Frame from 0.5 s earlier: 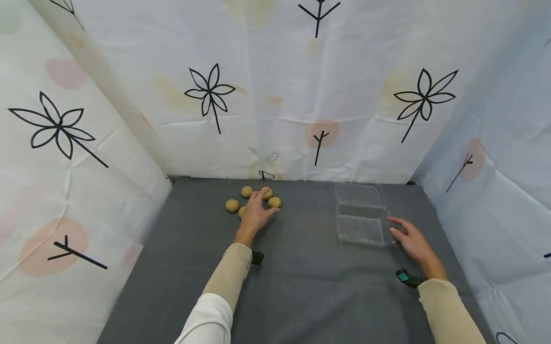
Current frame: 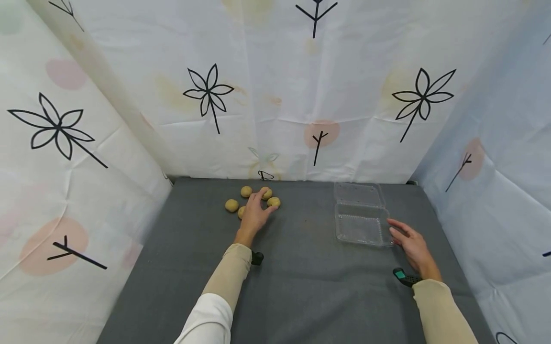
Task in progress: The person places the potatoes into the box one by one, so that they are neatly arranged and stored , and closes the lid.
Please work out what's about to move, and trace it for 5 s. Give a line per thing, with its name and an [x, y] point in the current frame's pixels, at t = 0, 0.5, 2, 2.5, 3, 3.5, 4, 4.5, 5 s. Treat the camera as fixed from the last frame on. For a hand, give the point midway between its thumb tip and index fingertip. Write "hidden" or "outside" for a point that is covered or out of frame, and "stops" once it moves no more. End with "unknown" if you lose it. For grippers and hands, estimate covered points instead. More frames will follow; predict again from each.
small yellow potato: [274, 203] [274, 203] [274, 202] [273, 200] [274, 198] [279, 194] [285, 193] [294, 190] [307, 187]
left hand: [271, 198] [271, 199] [273, 201] [272, 200] [274, 197] [279, 194] [285, 193] [294, 189] [307, 187]

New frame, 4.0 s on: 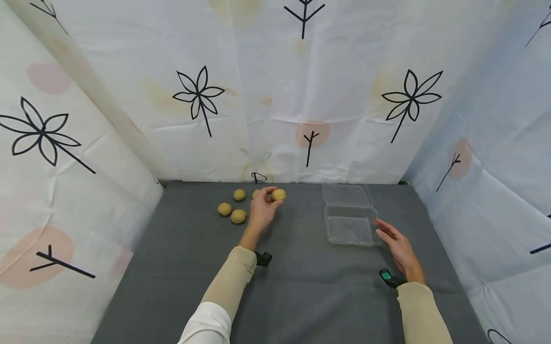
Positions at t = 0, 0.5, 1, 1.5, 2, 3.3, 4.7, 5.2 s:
small yellow potato: [278, 195] [287, 192] [299, 189] [312, 193] [325, 196] [349, 206] [358, 222] [363, 222]
left hand: [278, 195] [287, 191] [299, 189] [313, 195] [326, 197] [351, 207] [359, 223] [359, 221]

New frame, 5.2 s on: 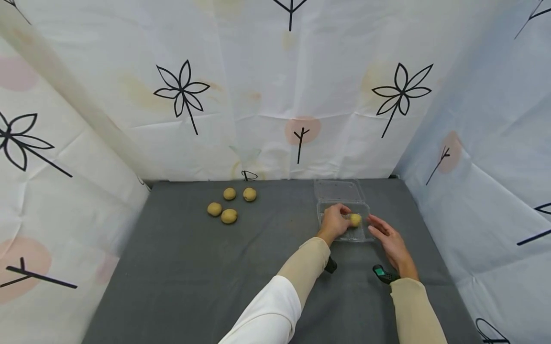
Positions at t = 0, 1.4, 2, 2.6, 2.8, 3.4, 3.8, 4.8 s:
left hand: [351, 218] [359, 213] [353, 207] [339, 203] [335, 202] [315, 197] [307, 196] unknown

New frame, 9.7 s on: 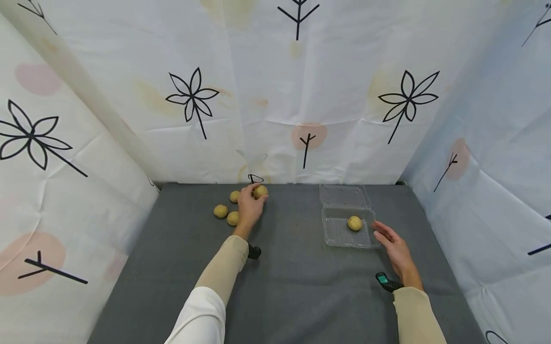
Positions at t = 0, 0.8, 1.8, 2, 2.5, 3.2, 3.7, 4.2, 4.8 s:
small yellow potato: [261, 192] [270, 193] [288, 195] [292, 197] [305, 199] [320, 198] [330, 202] [345, 208] [351, 215]
left hand: [262, 190] [272, 191] [290, 194] [295, 197] [307, 200] [323, 200] [334, 203] [348, 209] [354, 216]

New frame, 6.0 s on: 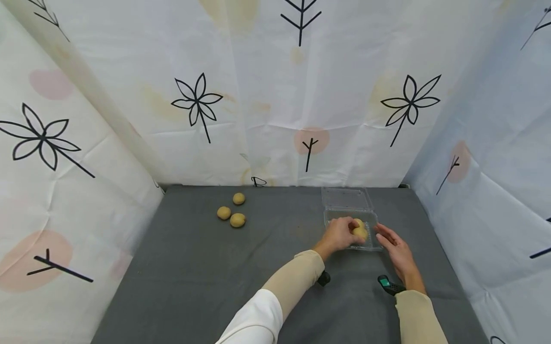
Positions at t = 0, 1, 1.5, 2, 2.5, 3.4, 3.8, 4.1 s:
left hand: [362, 235] [363, 233] [362, 227] [351, 219] [340, 215] unknown

